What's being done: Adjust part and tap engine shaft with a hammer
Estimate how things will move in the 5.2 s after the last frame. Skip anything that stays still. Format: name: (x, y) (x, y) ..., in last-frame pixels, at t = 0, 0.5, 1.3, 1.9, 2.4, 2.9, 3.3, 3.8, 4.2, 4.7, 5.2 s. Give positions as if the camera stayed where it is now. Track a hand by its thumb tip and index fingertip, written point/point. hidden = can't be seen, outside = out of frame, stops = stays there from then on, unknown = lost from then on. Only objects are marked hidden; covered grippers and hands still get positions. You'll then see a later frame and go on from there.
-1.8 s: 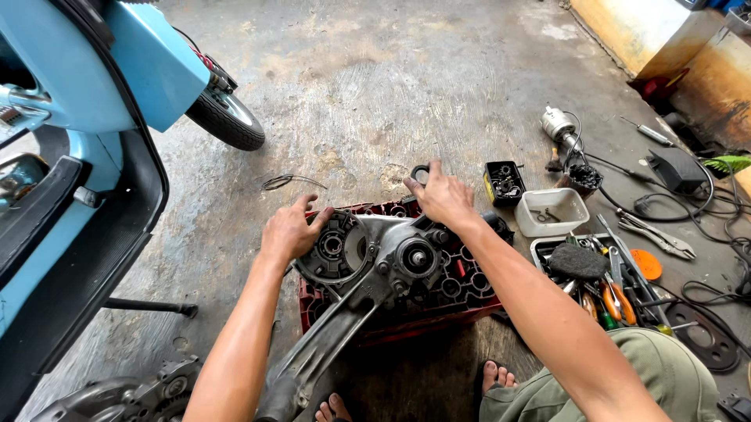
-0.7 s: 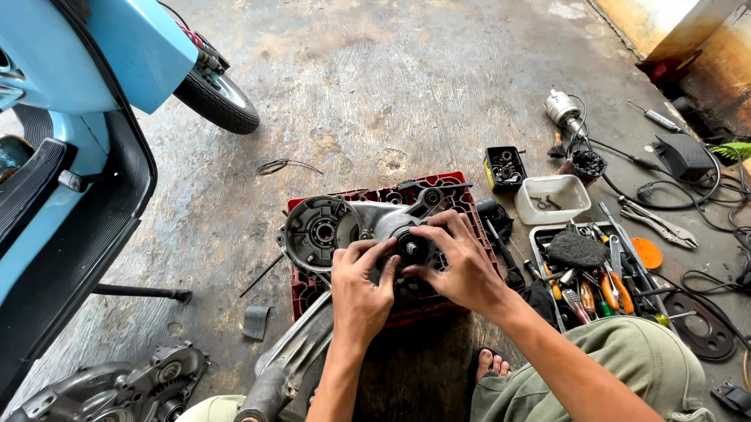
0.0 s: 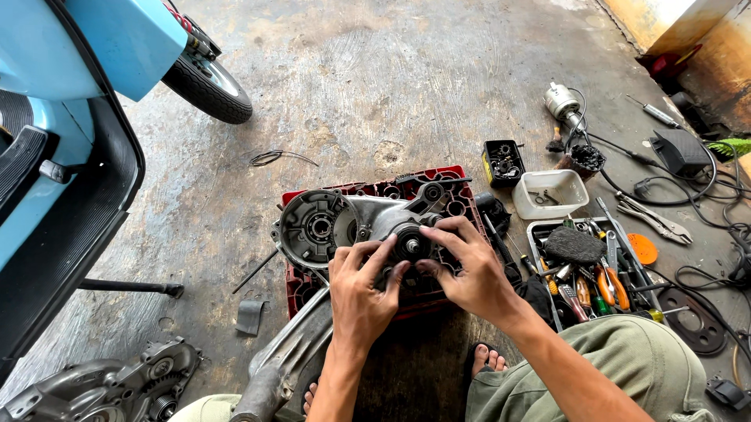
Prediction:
left hand: (407, 263)/(398, 237) (408, 265)/(397, 235) (408, 263)/(399, 234) (410, 263)/(403, 237) (411, 262)/(403, 237) (416, 268)/(402, 231) (417, 263)/(403, 230) (416, 262)/(405, 235) (417, 260)/(404, 235) (388, 253)/(392, 217) (408, 259)/(405, 216)
right hand: (419, 264)/(419, 231) (423, 260)/(422, 234) (426, 260)/(422, 231) (425, 238)/(428, 240) (425, 239)/(430, 244) (429, 240)/(431, 245) (425, 242)/(429, 244) (426, 242)/(431, 247) (426, 239)/(431, 246) (440, 236)/(447, 239) (422, 241)/(432, 224)

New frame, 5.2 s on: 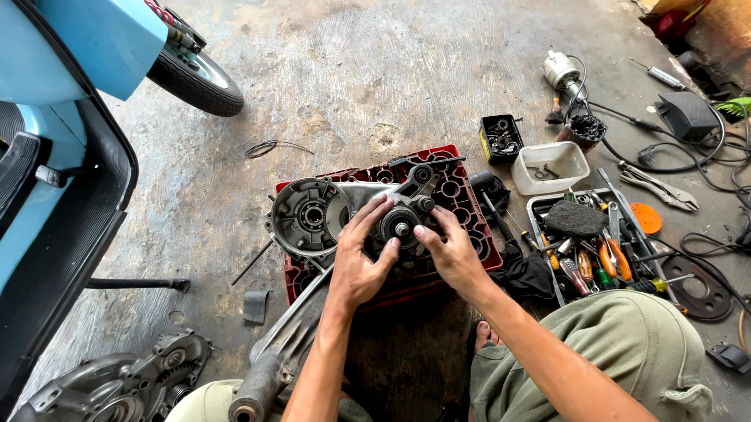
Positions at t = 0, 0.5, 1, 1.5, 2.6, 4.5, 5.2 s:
silver engine crankcase with shaft: (345, 236) (344, 234) (344, 233) (341, 232) (330, 229) hidden hidden
black rubber seal ring: (401, 226) (401, 225) (401, 225) (407, 226) (429, 227) hidden hidden
left hand: (399, 242)/(394, 199) (403, 244)/(399, 201) (417, 250)/(398, 204) (416, 244)/(410, 214) (422, 240)/(415, 210) outside unknown
right hand: (413, 224)/(425, 206) (418, 225)/(422, 208) (419, 223)/(428, 210) (419, 229)/(429, 217) (462, 257)/(454, 219) unknown

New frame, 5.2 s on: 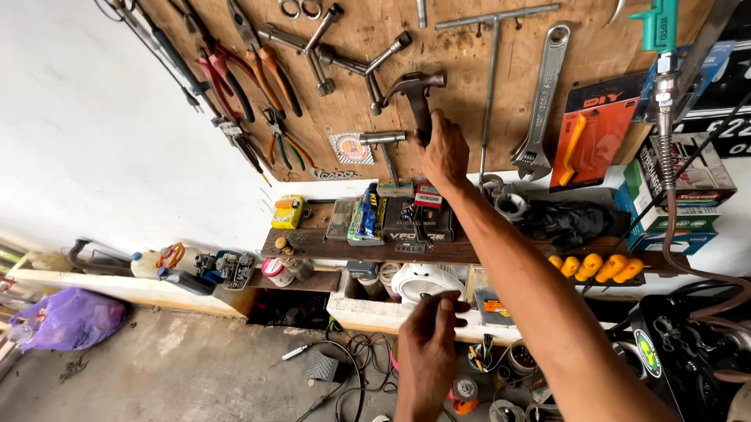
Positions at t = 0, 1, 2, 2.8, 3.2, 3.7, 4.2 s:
claw hammer: (421, 115) outside outside outside outside outside outside
left hand: (447, 301)/(464, 297) outside outside outside outside outside outside
right hand: (415, 138)/(432, 120) outside outside outside outside outside outside

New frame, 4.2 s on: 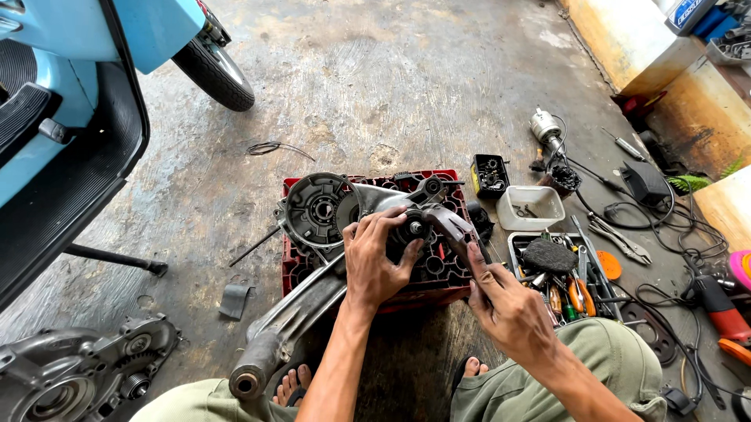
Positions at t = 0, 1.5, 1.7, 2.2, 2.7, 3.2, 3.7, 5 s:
silver engine crankcase with shaft: (353, 233) (364, 235) (364, 235) (368, 231) (375, 232) stops
black rubber seal ring: (413, 226) (394, 227) (398, 227) stops
claw hammer: (472, 256) (444, 262) (446, 265) (454, 271) (456, 276) (457, 273) (473, 283) (467, 273)
left hand: (420, 242)/(404, 222) (409, 248)/(382, 204) (408, 249)/(382, 205) (408, 249)/(383, 208) (404, 249)/(382, 209) (403, 251)/(380, 209) (402, 250)/(390, 216) (402, 249)/(392, 221)
right hand: (474, 290)/(479, 251) (450, 294)/(446, 257) (452, 297)/(447, 261) (462, 306)/(460, 274) (463, 309)/(457, 278) (466, 308)/(461, 279) (479, 319)/(481, 283) (468, 310)/(476, 276)

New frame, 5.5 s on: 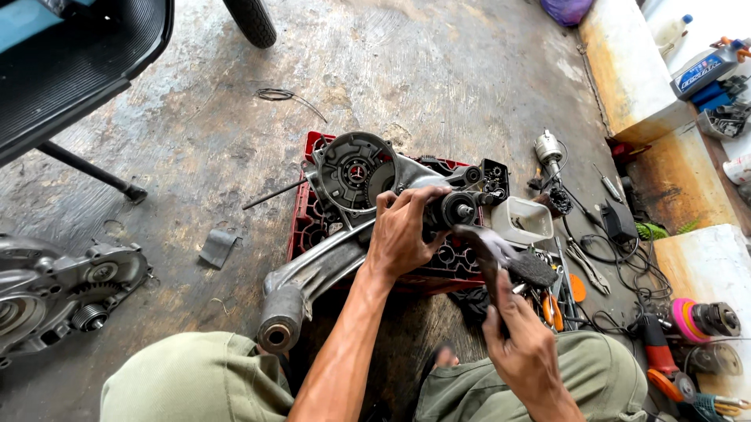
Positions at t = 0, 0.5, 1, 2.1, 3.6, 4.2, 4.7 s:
claw hammer: (493, 277) (487, 265) (494, 270) (493, 272) (489, 255) (509, 245) (503, 274)
right hand: (491, 312)/(512, 277) (484, 304)/(505, 269) (483, 301)/(500, 265) (488, 307)/(507, 273) (485, 291)/(510, 254) (502, 282)/(523, 252) (496, 311)/(516, 275)

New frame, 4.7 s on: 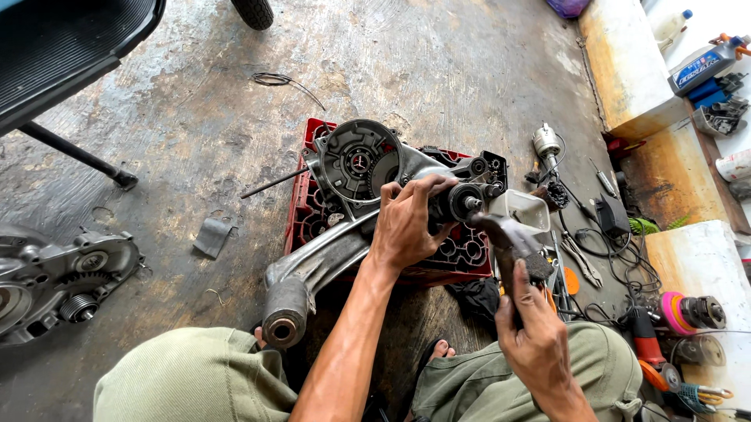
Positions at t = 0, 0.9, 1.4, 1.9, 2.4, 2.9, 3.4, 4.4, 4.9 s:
claw hammer: (510, 267) (492, 258) (492, 246) (495, 251) (492, 259) (498, 262) (493, 253) (503, 264) (518, 245)
right hand: (502, 305)/(525, 269) (487, 293)/(509, 257) (487, 286)/(510, 252) (487, 289)/(513, 258) (487, 296)/(512, 263) (488, 296)/(512, 261) (486, 287)/(507, 251) (499, 301)/(523, 268) (519, 292)/(538, 250)

